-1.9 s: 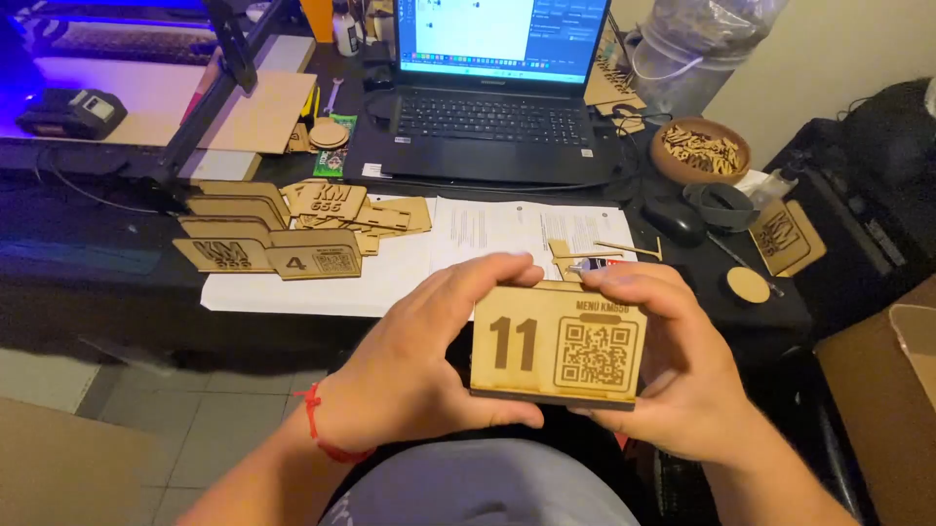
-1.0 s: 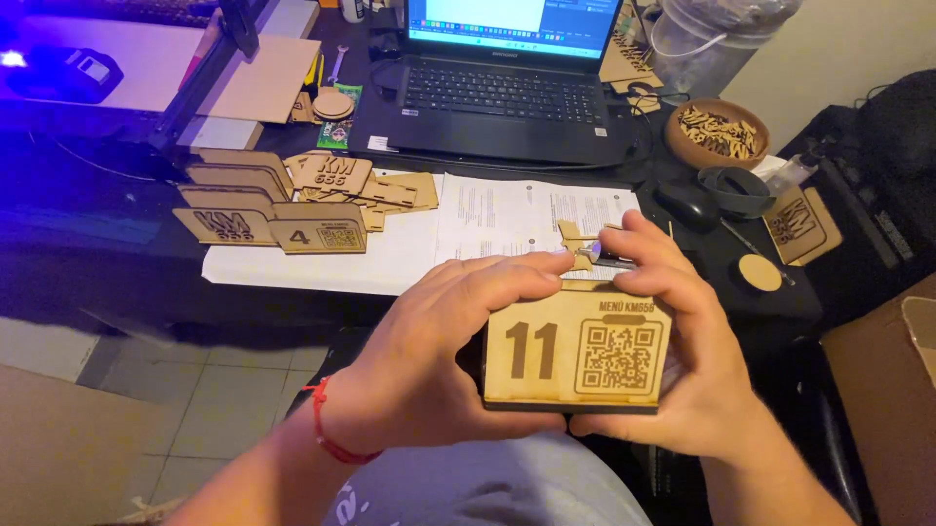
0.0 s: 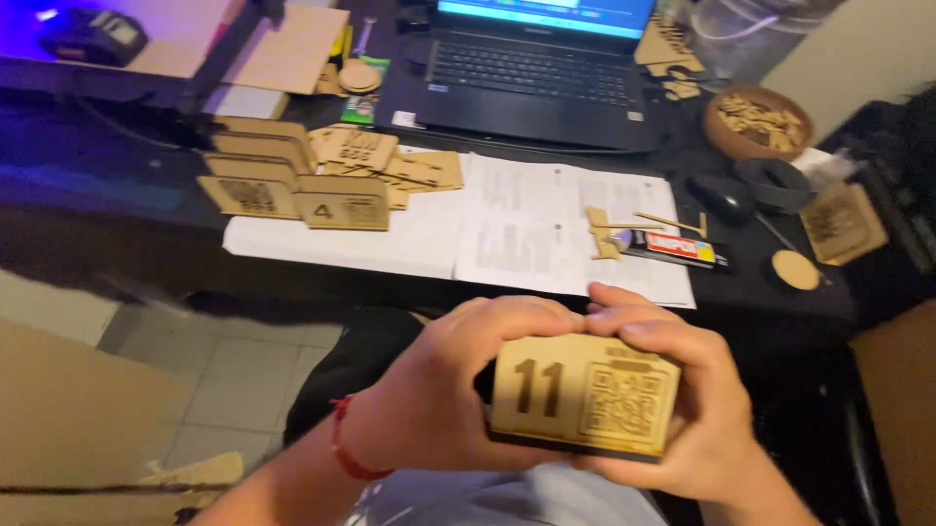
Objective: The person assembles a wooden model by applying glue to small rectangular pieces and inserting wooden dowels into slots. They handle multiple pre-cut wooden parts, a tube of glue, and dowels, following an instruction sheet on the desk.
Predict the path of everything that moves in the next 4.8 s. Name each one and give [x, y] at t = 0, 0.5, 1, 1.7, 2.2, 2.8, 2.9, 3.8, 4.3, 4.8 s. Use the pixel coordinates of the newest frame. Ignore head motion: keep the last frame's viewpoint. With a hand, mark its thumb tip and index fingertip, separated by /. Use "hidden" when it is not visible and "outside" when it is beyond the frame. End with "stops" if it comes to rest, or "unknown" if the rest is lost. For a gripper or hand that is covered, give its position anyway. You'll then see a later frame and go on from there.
wooden number 11 QR sign: [584, 394] [596, 360] [627, 339] [609, 348] [691, 309] [771, 257] [793, 242] outside [911, 304] [853, 307]
coiled gray strap: [774, 183] [774, 183] [774, 183] [774, 183] [774, 183] [774, 183] [774, 183] [774, 183] [795, 160] [771, 182]
left hand: [570, 461]/[568, 330] [582, 429]/[580, 291] [597, 402]/[615, 268] [583, 410]/[590, 288] [663, 353]/[678, 264] [753, 241]/[769, 240] [782, 226]/[807, 234] [782, 223]/[781, 236] [810, 203]/[811, 210] [775, 145]/[768, 149]
right hand: [579, 460]/[635, 338] [598, 431]/[647, 309] [619, 409]/[694, 277] [618, 410]/[680, 294] [689, 356]/[745, 271] [760, 295]/[783, 270] [796, 277]/[794, 264] outside [931, 328]/outside [872, 322]/[882, 319]

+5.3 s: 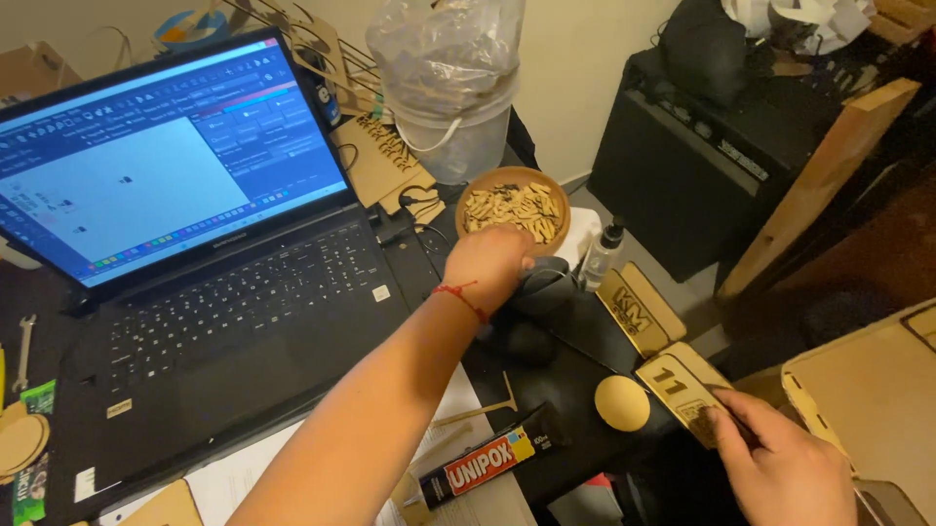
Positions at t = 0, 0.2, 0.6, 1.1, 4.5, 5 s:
small clear spray bottle: [600, 257] [600, 257] [600, 257] [582, 228] hidden hidden
left hand: [524, 259]/[518, 261] [519, 252]/[508, 252] [538, 244]/[555, 213] [587, 235]/[573, 223] unknown
right hand: [714, 416]/[722, 392] [719, 418]/[721, 398] [717, 421]/[718, 399] [717, 420]/[720, 399] outside/[590, 493] outside

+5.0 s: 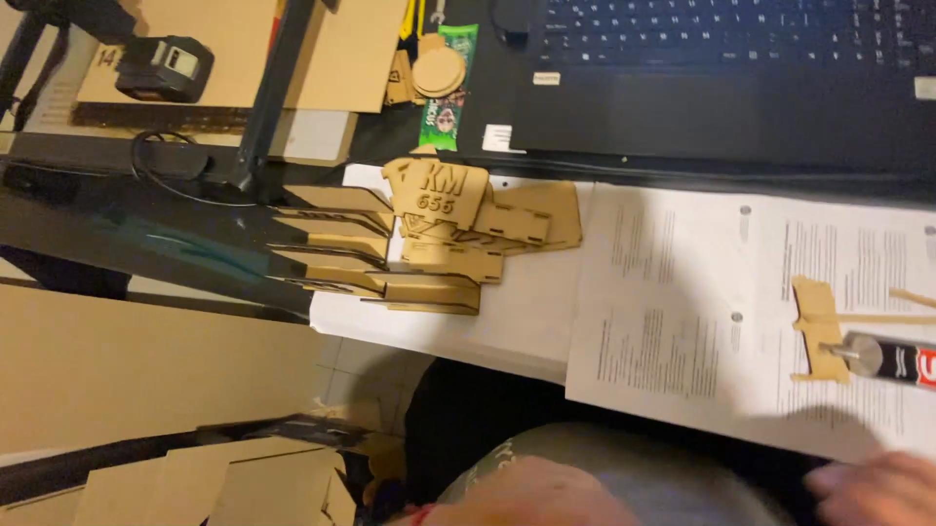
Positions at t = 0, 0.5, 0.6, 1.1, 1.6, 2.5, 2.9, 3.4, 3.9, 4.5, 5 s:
slotted rectangular wooden strip: [512, 225] [512, 225] [512, 225] [501, 220] [496, 219] [693, 361] [734, 354] [706, 337] [661, 317] stops
slotted rectangular wooden strip: hidden hidden hidden hidden hidden [523, 219] [523, 219] [523, 219] [523, 219] [520, 221] [648, 287]

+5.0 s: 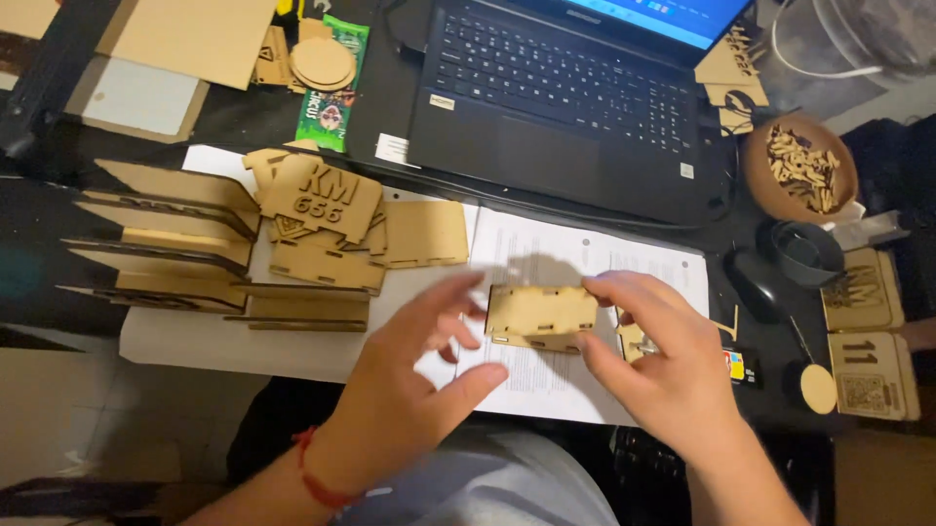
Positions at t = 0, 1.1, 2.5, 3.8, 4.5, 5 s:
Unipox glue tube: [730, 365] [702, 358] hidden [663, 362] [636, 325] [642, 323]
slotted rectangular wooden strip: [538, 342] [538, 342] [538, 342] [515, 333] stops
slotted rectangular wooden strip: [541, 310] [537, 283] stops
left hand: [493, 372]/[484, 290] [498, 352]/[506, 311] [501, 349]/[505, 316] [492, 345]/[495, 316] [480, 340]/[487, 319] [483, 341]/[489, 318]
right hand: [586, 332]/[588, 288] [702, 383]/[697, 340] outside [598, 363]/[592, 325] [560, 323]/[573, 358] [570, 323]/[576, 350]

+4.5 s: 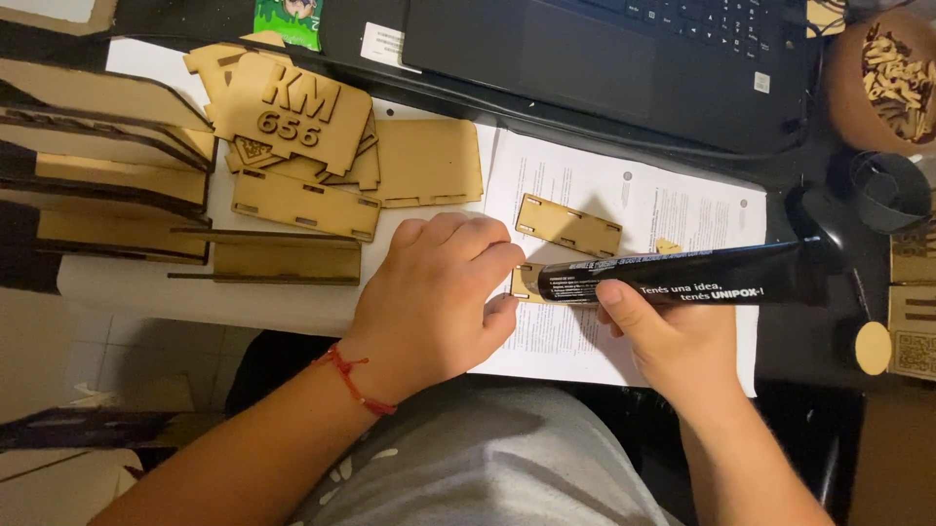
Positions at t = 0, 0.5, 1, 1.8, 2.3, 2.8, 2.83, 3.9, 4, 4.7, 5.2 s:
Unipox glue tube: [684, 278] [691, 274] [701, 271] [769, 284] [721, 277] [774, 285] [784, 287] [789, 333] [756, 340] [651, 412] [673, 377]
slotted rectangular wooden strip: [532, 283] [539, 283] [548, 284] [565, 286] [556, 285] [562, 285] [561, 285] [568, 286] stops
left hand: [501, 297]/[509, 272] [503, 297]/[512, 271] [504, 297]/[513, 271] [499, 295]/[508, 273] [503, 296]/[508, 273] [503, 299]/[507, 272] [502, 300]/[505, 273] [509, 305]/[517, 263] [508, 304]/[517, 264] [516, 308]/[522, 266] [527, 314]/[512, 287]
right hand: [600, 278]/[611, 319] [610, 277]/[614, 308] [623, 274]/[627, 300] [692, 277]/[698, 304] [644, 275]/[648, 298] [706, 275]/[716, 290] [717, 275]/[730, 282] [773, 323]/[701, 304] [720, 334]/[685, 304] [600, 404]/[632, 347] [664, 380]/[606, 374]

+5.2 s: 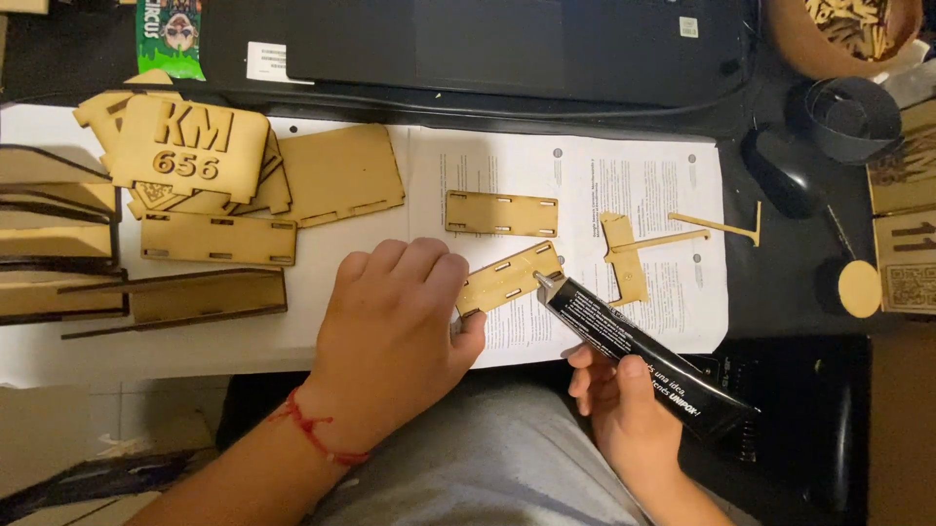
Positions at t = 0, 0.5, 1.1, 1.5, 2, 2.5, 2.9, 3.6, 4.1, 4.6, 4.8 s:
Unipox glue tube: [643, 355] [642, 352] [701, 368] [745, 370] [748, 418] [728, 402] [774, 435] [787, 445] [765, 408] [733, 392] [724, 391]
slotted rectangular wooden strip: [507, 279] [518, 286] [550, 291] [580, 351] [572, 347] [584, 362] [561, 349] [583, 359] [593, 364] [592, 369] [605, 392]
left hand: [469, 315]/[444, 291] [486, 287]/[470, 315] [508, 306]/[503, 322] [513, 376]/[512, 381] [503, 377]/[497, 387] [498, 393]/[501, 401] [506, 372]/[509, 388] [522, 383]/[520, 400] [521, 395]/[521, 405] [512, 403]/[508, 410] [518, 417]/[510, 423]
right hand: [632, 360]/[577, 361] [634, 359]/[579, 354] [714, 379]/[634, 362] [762, 384]/[690, 342] [759, 441]/[686, 375] [751, 415]/[723, 352] [772, 473]/[786, 407] [799, 496]/[793, 425] [791, 426]/[756, 363] [765, 396]/[727, 356] [747, 381]/[716, 349]

